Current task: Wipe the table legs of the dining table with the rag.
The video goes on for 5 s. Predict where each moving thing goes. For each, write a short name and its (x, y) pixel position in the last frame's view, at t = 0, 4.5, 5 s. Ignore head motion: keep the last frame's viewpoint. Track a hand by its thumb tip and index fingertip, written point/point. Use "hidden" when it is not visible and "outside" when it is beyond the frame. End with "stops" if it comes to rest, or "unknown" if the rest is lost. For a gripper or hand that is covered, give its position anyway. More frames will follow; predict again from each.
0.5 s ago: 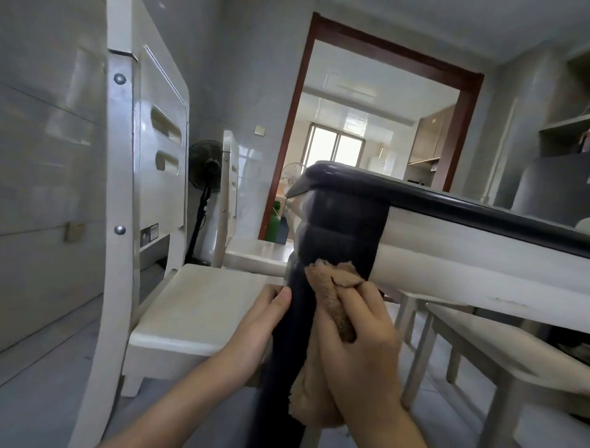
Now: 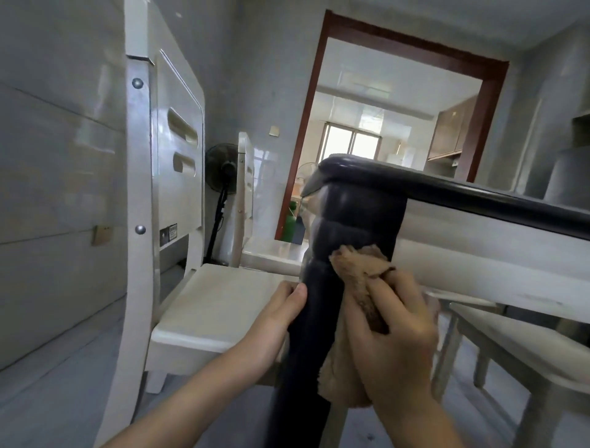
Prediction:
brown rag: (352, 319) outside outside
left hand: (297, 275)/(306, 290) (302, 295)/(314, 308) unknown
right hand: (360, 284)/(361, 264) outside unknown

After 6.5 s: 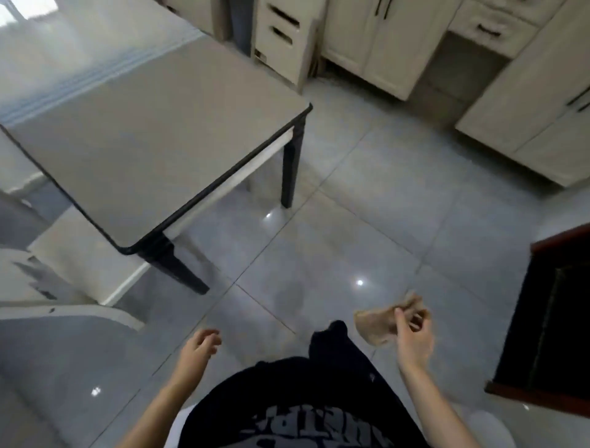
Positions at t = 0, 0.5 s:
brown rag: (385, 321) (462, 275)
left hand: (213, 337)/(221, 336) (306, 284)/(313, 286)
right hand: (397, 311)/(409, 308) (468, 264)/(476, 261)

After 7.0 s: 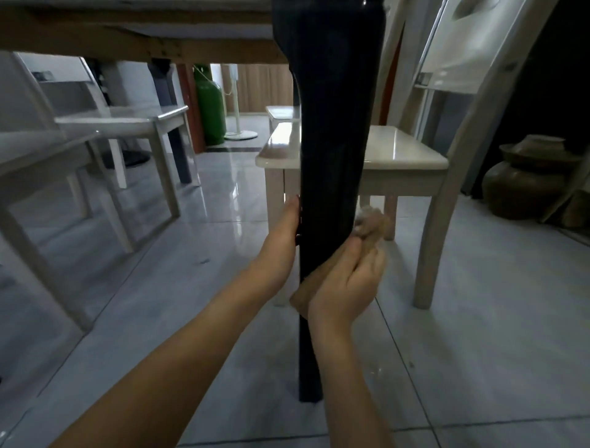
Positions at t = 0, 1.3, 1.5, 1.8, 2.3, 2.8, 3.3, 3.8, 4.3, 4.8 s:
brown rag: (339, 259) (321, 291) (334, 198) (328, 309) (311, 357) outside hidden hidden hidden outside
left hand: (300, 193)/(329, 195) (299, 196)/(323, 200) (299, 196)/(330, 203) (300, 197)/(321, 202) (298, 204)/(323, 206) outside unknown
right hand: (357, 243)/(344, 241) (349, 269)/(343, 275) (350, 183)/(345, 182) (352, 296)/(338, 295) (343, 338)/(333, 332) outside unknown

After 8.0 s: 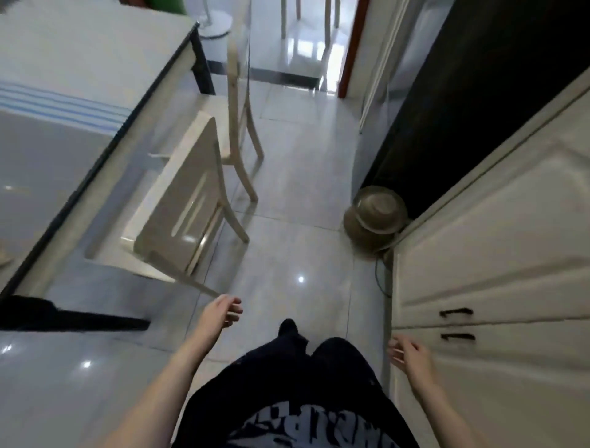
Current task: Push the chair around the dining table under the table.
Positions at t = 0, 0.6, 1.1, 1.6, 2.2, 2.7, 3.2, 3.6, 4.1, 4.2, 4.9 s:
white wooden chair: (175, 217) (175, 217) (177, 208) (168, 210) (141, 204) (114, 206) (103, 199) (100, 193) (94, 204) stops
left hand: (233, 299)/(240, 305) (166, 155)/(140, 154) (136, 180)/(150, 204) (115, 185)/(132, 199) (71, 177)/(90, 196) (21, 180)/(42, 197) outside/(19, 196) (1, 173)/(15, 187) (116, 170)/(119, 172) (150, 178)/(153, 175) (205, 170)/(211, 169)
right hand: (396, 340)/(390, 342) (243, 126)/(232, 119) (175, 134)/(196, 138) (159, 133)/(181, 132) (113, 123)/(136, 126) (75, 124)/(98, 122) (55, 125)/(82, 127) (47, 117)/(70, 123) (198, 122)/(192, 123) (242, 132)/(237, 135) (314, 131)/(309, 133)

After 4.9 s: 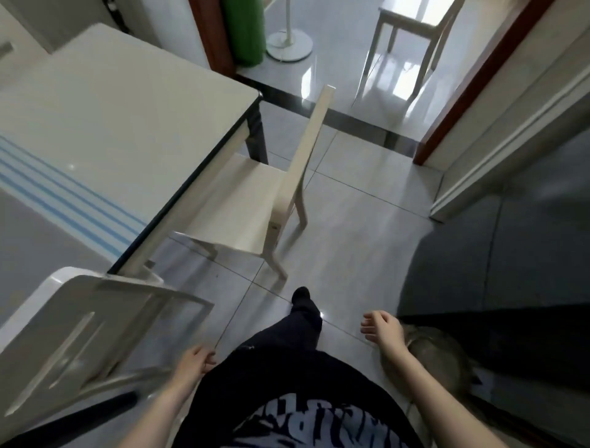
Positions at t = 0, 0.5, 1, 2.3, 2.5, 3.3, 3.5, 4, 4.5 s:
white wooden chair: (263, 199) (263, 199) (276, 203) (234, 199) (227, 193) (223, 181) (225, 178) (205, 195) (205, 195)
left hand: (207, 354)/(214, 360) (233, 211)/(242, 212) (271, 153)/(279, 157) (191, 166)/(199, 185) (173, 161)/(180, 178) (164, 149)/(172, 171) (175, 148)/(184, 168) (250, 90)/(252, 88) (304, 157)/(310, 156)
right hand: (373, 318)/(363, 321) (366, 171)/(356, 174) (309, 102)/(318, 114) (238, 106)/(258, 110) (225, 103)/(247, 107) (214, 99)/(235, 102) (236, 95)/(235, 102) (361, 94)/(356, 96) (411, 116)/(407, 121)

